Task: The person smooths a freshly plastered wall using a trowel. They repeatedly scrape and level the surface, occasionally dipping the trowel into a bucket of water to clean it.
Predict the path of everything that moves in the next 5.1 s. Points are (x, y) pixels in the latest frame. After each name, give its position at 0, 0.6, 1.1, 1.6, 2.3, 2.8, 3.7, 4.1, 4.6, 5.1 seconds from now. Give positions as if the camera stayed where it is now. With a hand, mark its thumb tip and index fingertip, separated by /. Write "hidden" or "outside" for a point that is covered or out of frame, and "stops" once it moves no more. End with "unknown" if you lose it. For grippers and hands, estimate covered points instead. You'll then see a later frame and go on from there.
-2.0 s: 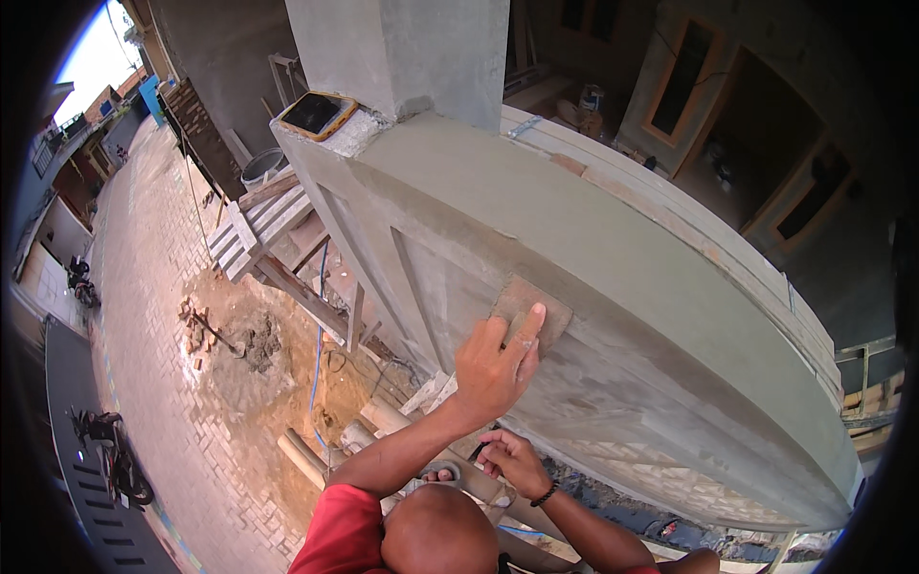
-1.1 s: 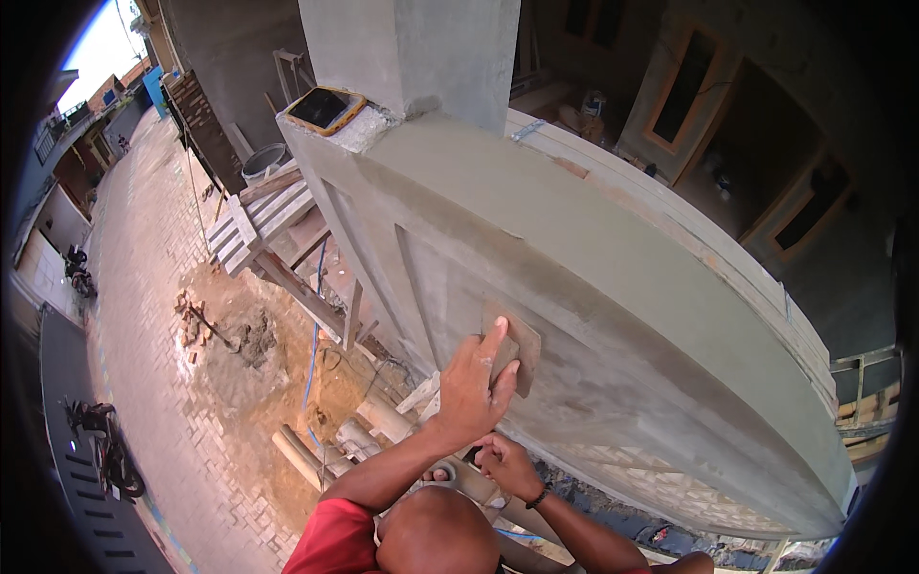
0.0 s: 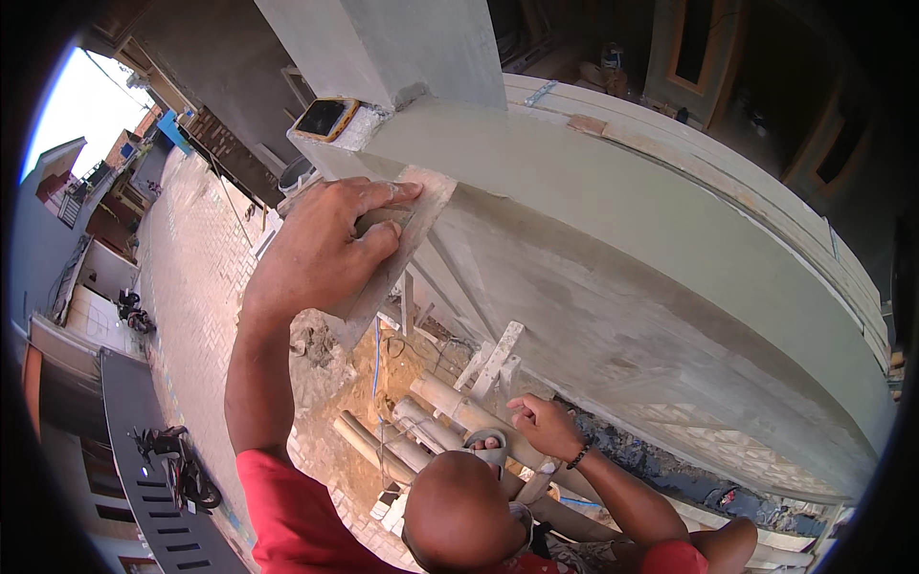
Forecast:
rectangular plastering trowel with wooden handle: (388, 247) (410, 237) (442, 258) (471, 305) (533, 300) (536, 279) (572, 312) (599, 302) (560, 317) (601, 315)
left hand: (381, 230)/(407, 189) (432, 199)/(450, 175) (472, 229)/(476, 200) (471, 309)/(456, 239) (541, 311)/(529, 266) (541, 293)/(542, 252) (576, 328)/(592, 290) (598, 322)/(627, 284) (563, 330)/(577, 294) (596, 330)/(625, 296)

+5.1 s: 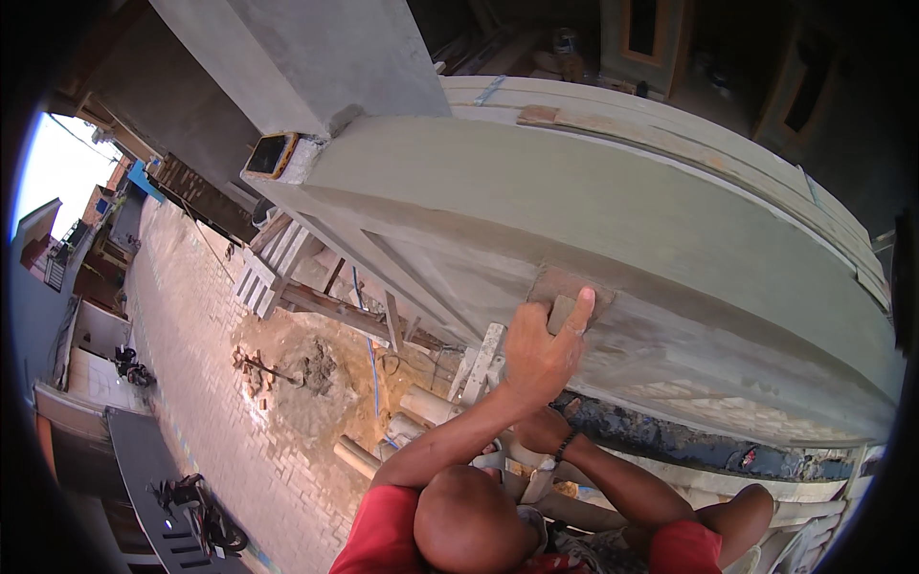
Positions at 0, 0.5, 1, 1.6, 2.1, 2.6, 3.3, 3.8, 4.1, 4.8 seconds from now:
rectangular plastering trowel with wooden handle: (564, 309) (516, 314) (456, 292) (435, 245) (470, 257) (528, 303) (555, 298) (502, 401) (478, 399) (502, 214)
left hand: (564, 324)/(584, 286) (523, 319)/(519, 281) (466, 302)/(442, 260) (450, 259)/(416, 212) (482, 284)/(460, 240) (525, 320)/(519, 276) (557, 326)/(570, 290) (481, 410)/(487, 369) (454, 369)/(452, 319) (490, 346)/(491, 319)
right hand: (518, 423)/(510, 418) (516, 424)/(511, 416) (521, 425)/(517, 418) (523, 430)/(517, 418) (523, 427)/(517, 419) (520, 429)/(516, 421) (519, 428)/(516, 420) (513, 393)/(498, 388) (511, 411)/(480, 366) (566, 214)/(507, 160)

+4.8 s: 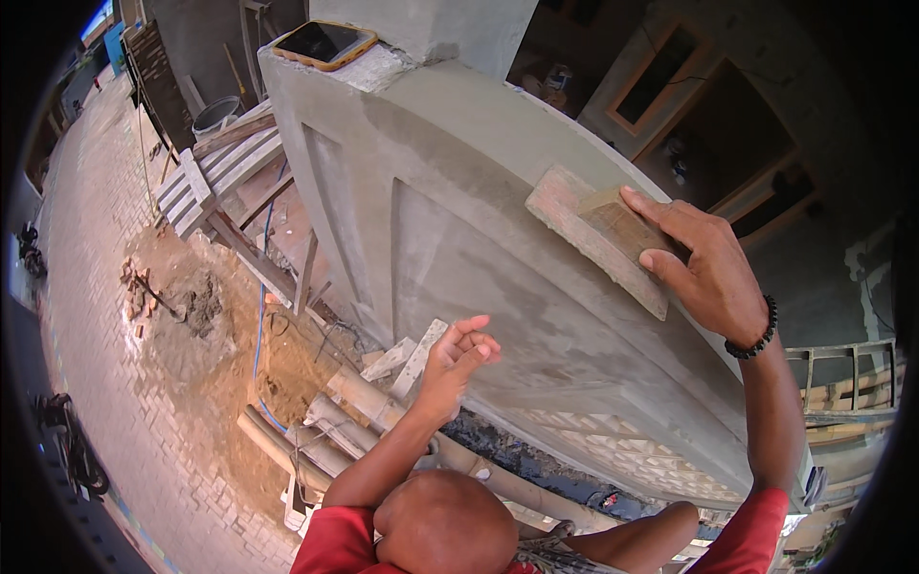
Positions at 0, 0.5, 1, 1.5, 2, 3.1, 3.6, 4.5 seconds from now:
rectangular plastering trowel with wooden handle: (603, 237) (758, 360) (575, 283) (545, 291) (588, 249) (588, 213) (792, 363) (552, 267)
left hand: (486, 348)/(486, 320) (496, 349)/(497, 329) (488, 379)/(491, 361) (508, 395)/(512, 380) (505, 398)/(511, 383) (513, 402)/(519, 387) stops
right hand: (661, 263)/(635, 198) (737, 411)/(781, 351) (589, 324)/(566, 277) (578, 325)/(551, 278) (604, 310)/(584, 256) (639, 238)/(616, 167) (778, 399)/(806, 344) (591, 310)/(566, 257)

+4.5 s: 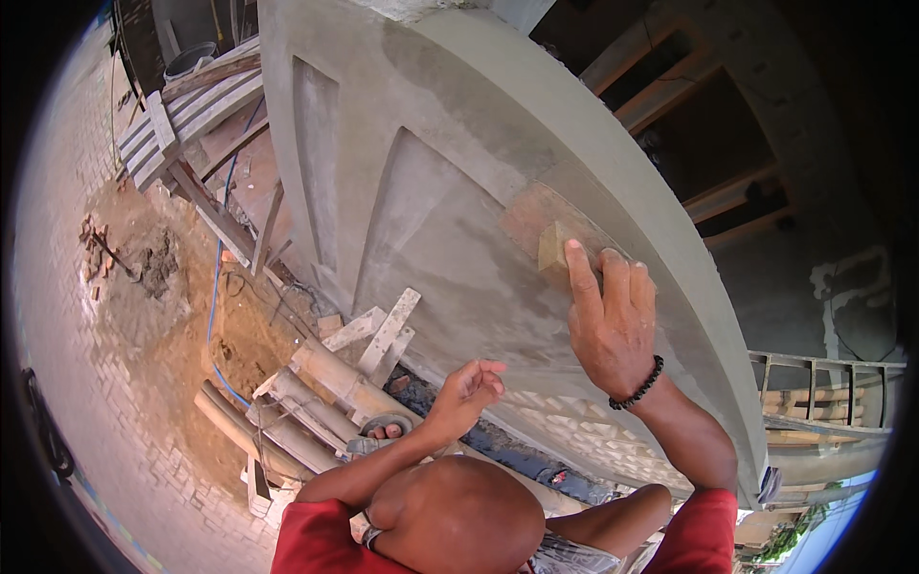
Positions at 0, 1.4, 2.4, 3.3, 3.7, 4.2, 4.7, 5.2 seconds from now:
rectangular plastering trowel with wooden handle: (564, 248) (441, 151) (419, 154) (446, 83) (437, 121) (568, 87) (706, 310) (642, 358)
right hand: (599, 297)/(586, 239) (495, 182)/(461, 122) (471, 181)/(433, 118) (481, 148)/(449, 80) (468, 173)/(443, 115) (607, 99)/(580, 26) (725, 343)/(728, 278) (657, 395)/(670, 353)

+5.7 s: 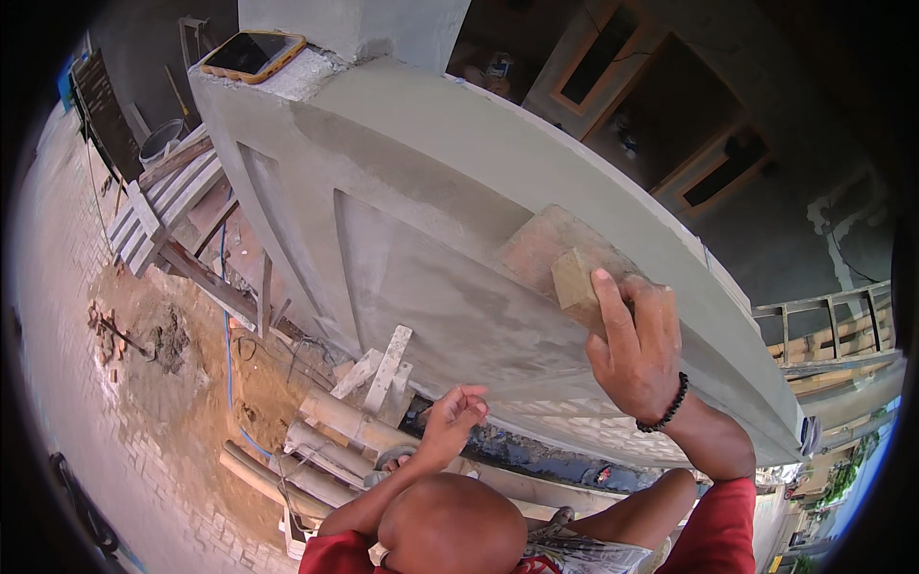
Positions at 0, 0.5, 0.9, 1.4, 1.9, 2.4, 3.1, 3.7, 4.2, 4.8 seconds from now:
rectangular plastering trowel with wooden handle: (577, 273) (518, 267) (519, 293) (618, 339) (641, 357) (635, 393) (685, 308) (754, 406) (659, 365) (670, 431)
left hand: (481, 407)/(485, 391) (478, 406)/(482, 389) (474, 403)/(478, 389) (449, 324)/(413, 263) (492, 285)/(460, 210) (477, 287)/(445, 216) (477, 286)/(456, 216) (472, 286)/(455, 217) (468, 286)/(452, 213) (447, 267)/(427, 200)
right hand: (602, 331)/(590, 278) (547, 311)/(518, 253) (540, 328)/(515, 275) (623, 373)/(623, 334) (642, 383)/(646, 351) (647, 416)/(645, 383) (701, 324)/(693, 274) (752, 438)/(781, 400) (655, 387)/(661, 361) (681, 445)/(689, 416)

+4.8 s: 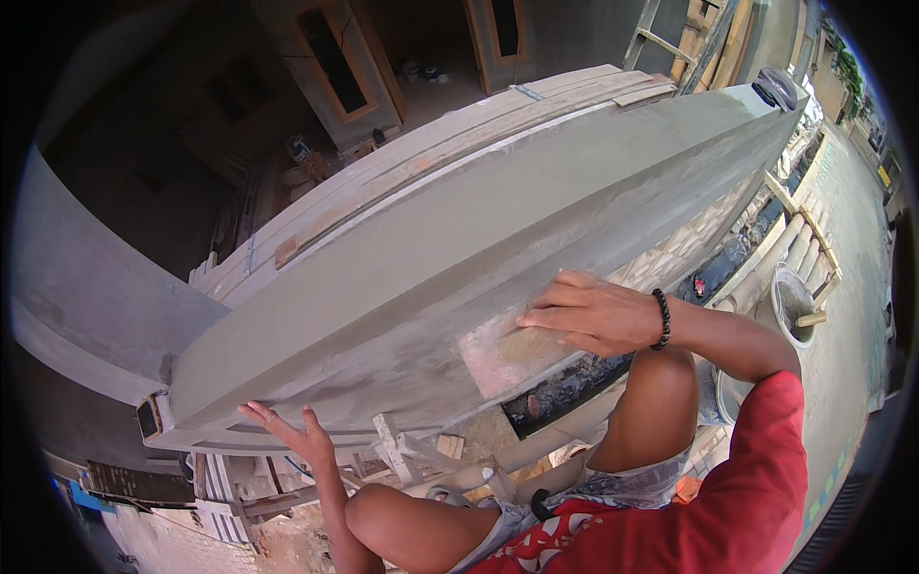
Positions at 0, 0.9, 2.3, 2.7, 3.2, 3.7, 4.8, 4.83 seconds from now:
rectangular plastering trowel with wooden handle: (523, 347) (757, 389) (780, 310) (775, 309) (787, 312) (761, 257) (447, 336) (443, 334)
left hand: (298, 408)/(246, 404) (289, 401)/(236, 400) (256, 424)/(203, 420) (259, 417)/(200, 408) (264, 423)/(211, 418) (294, 420)/(233, 409) (325, 420)/(254, 405) (324, 420)/(254, 405)
right hand: (565, 335)/(525, 317) (765, 384)/(761, 378) (784, 316)/(784, 312) (780, 316)/(781, 312) (796, 315)/(793, 314) (776, 263)/(758, 251) (480, 342)/(432, 341) (477, 341)/(429, 337)

